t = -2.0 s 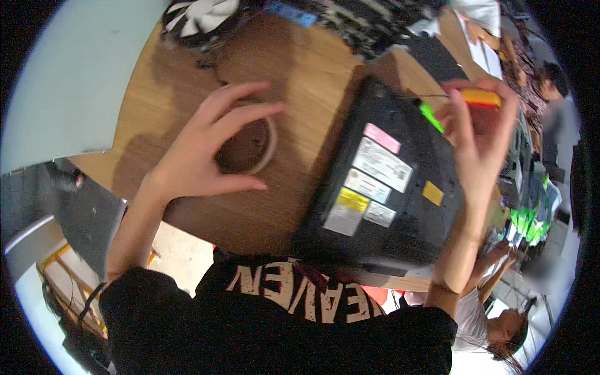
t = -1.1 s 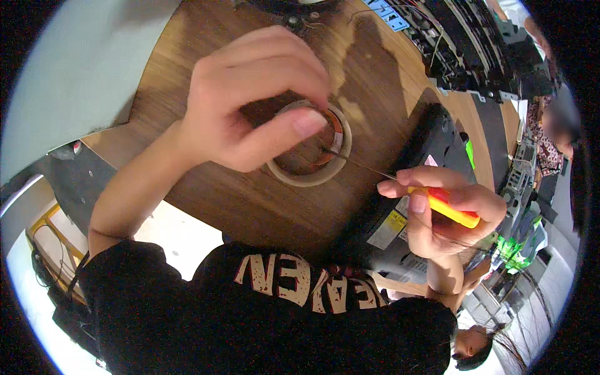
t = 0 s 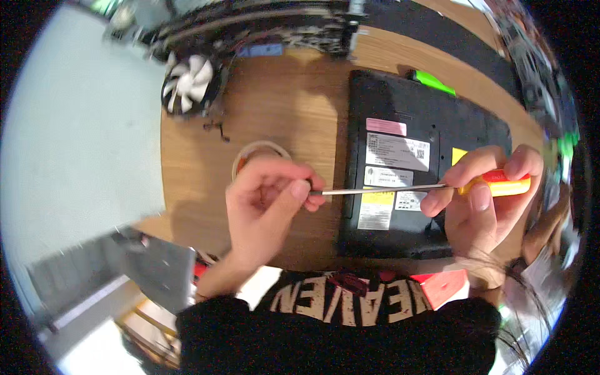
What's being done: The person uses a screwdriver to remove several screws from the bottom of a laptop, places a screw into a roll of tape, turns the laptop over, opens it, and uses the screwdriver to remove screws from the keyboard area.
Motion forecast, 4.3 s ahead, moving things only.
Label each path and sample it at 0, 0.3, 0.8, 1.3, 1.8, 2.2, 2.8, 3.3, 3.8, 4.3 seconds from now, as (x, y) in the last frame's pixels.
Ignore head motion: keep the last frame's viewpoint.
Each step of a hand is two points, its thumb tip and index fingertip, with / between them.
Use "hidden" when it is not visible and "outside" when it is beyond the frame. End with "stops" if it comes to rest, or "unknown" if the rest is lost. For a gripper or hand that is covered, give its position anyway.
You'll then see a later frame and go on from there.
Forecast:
yellow and red screwdriver: (457, 187) (468, 218) (466, 252) (469, 261) (455, 263) (515, 174) (413, 47) (410, 52) (399, 40) (374, 26)
small black screw: (312, 192) (354, 197) (387, 195) (430, 199) (405, 203) (440, 133) (348, 58) (353, 67) (346, 62) (337, 61)
left hand: (297, 186)/(297, 168) (318, 188)/(313, 173) (348, 187)/(342, 174) (387, 193)/(378, 178) (399, 190)/(390, 172) (246, 142)/(235, 125) (268, 176)/(270, 161) (270, 177)/(269, 162) (269, 176)/(269, 163) (269, 168)/(269, 158)
right hand: (486, 185)/(510, 153) (491, 227)/(514, 200) (471, 265)/(492, 250) (478, 270)/(490, 268) (445, 280)/(477, 263) (525, 184)/(538, 169) (428, 51)/(416, 20) (423, 62)/(403, 32) (400, 47)/(412, 17) outside

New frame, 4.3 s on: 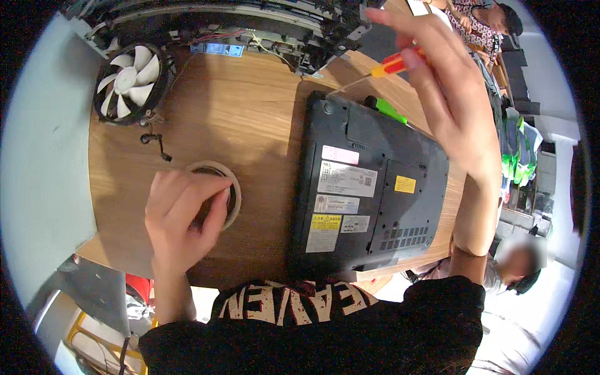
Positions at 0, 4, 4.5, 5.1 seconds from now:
yellow and red screwdriver: (380, 70) (390, 78) (422, 121) (479, 243)
left hand: (217, 190)/(220, 183) (337, 52)/(330, 33) (285, 100)/(304, 61) (404, 225)/(410, 221)
right hand: (358, 14)/(372, 1) (493, 168)/(482, 150) (505, 145)/(493, 131) (505, 245)/(502, 237)

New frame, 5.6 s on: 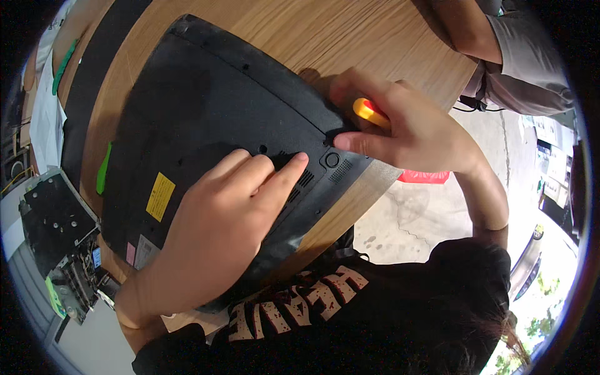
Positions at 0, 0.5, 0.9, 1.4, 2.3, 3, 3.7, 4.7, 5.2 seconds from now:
yellow and red screwdriver: (372, 114) (364, 112) (404, 109) (431, 142) (477, 201) (464, 217) (451, 220) (459, 184) (447, 180)
small black screw: hidden hidden (322, 142) (330, 151) (303, 248) (313, 244) (298, 236) (345, 149) (331, 154)
left hand: (269, 200)/(300, 160) (282, 211)/(303, 165) (297, 183)/(299, 166) (315, 152)/(322, 143) (287, 242)/(309, 195) (297, 255)/(298, 224) (280, 244)/(288, 211) (300, 206)/(305, 179) (302, 211)/(308, 179)
right hand: (345, 141)/(341, 100) (337, 148)/(335, 105) (372, 127)/(368, 108) (418, 136)/(406, 132) (530, 207)/(515, 200) (519, 222)/(500, 217) (501, 231)/(488, 216) (505, 193)/(501, 168) (495, 184)/(487, 157)

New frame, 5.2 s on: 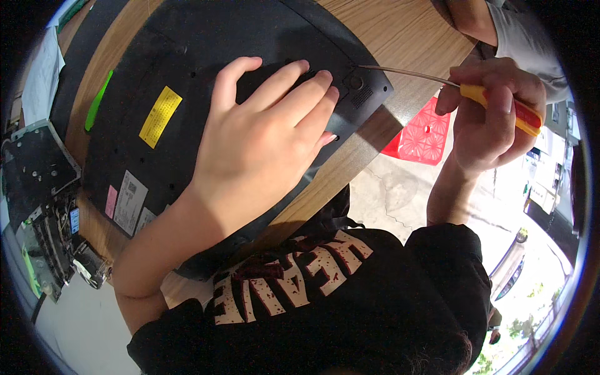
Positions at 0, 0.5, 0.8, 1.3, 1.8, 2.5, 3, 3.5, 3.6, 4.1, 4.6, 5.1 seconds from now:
yellow and red screwdriver: (464, 89) (457, 61) (449, 30) (435, 30) (434, 35) (418, 31) (427, 35) (436, 32) (416, 9) outside (531, 45) outside
left hand: (320, 133)/(330, 96) (323, 69)/(336, 55) (388, 63)/(395, 50) (388, 62)/(389, 49) (400, 61)/(399, 43) (397, 51)/(398, 40) (397, 48)/(394, 34) (403, 52)/(411, 34) (366, 30)/(360, 14) (99, 277)/(94, 264) (155, 270)/(113, 283) (149, 279)/(112, 278)
right hand: (504, 89)/(493, 67) (464, 31)/(472, 31) outside/(472, 16) unknown

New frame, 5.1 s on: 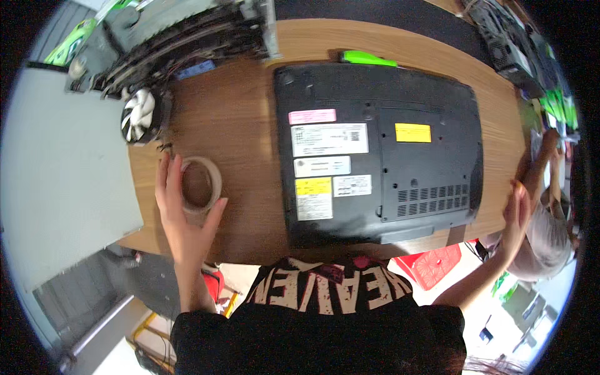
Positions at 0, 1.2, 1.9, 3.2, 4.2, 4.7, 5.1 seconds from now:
black NEC laptop: (380, 155) (448, 108) (470, 150) (448, 181) (419, 170) (404, 149) (401, 137)
yellow and red screwdriver: (518, 190) (558, 199) (536, 270) (376, 255) (449, 264) (402, 258) (368, 227)
green-handled screwdriver: (368, 59) hidden hidden (346, 54) (299, 48) stops
left hand: (219, 199)/(184, 157) outside outside/(452, 17) (366, 35)/(350, 25) (383, 177)/(388, 130) (379, 124)/(386, 81) (384, 83)/(388, 50)
right hand: (517, 191)/(515, 183) (562, 177)/(563, 178) (531, 259)/(545, 253) (383, 254)/(396, 252) (441, 256)/(444, 257) (389, 257)/(398, 254) (352, 232)/(369, 224)

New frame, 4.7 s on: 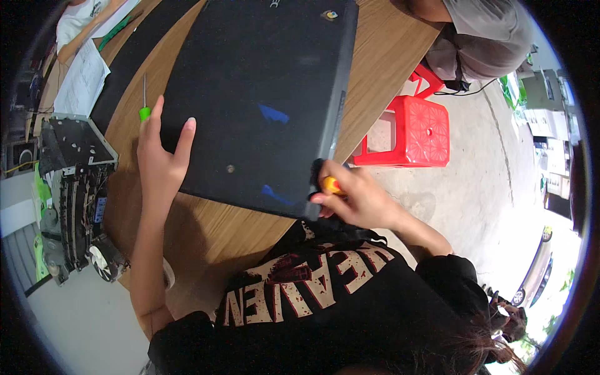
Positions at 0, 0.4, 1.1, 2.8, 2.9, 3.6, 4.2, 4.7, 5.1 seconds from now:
black NEC laptop: (258, 98) (244, 95) (226, 95) (212, 91) (206, 89) (213, 77) (211, 71) (198, 72) (194, 73)
yellow and red screwdriver: (333, 186) (263, 195) (325, 178) (315, 175) (313, 175) (318, 176) (314, 177) (373, 10) (359, 13)
left hand: (189, 123)/(163, 96) (169, 95)/(148, 75) (239, 139)/(237, 91) unknown
right hand: (315, 199)/(327, 186) (252, 213)/(262, 192) (314, 173)/(286, 140) (312, 168)/(284, 129) (308, 168)/(282, 127) (320, 171)/(286, 133) (318, 169)/(282, 131) (352, 7)/(355, 5) (340, 12)/(356, 14)

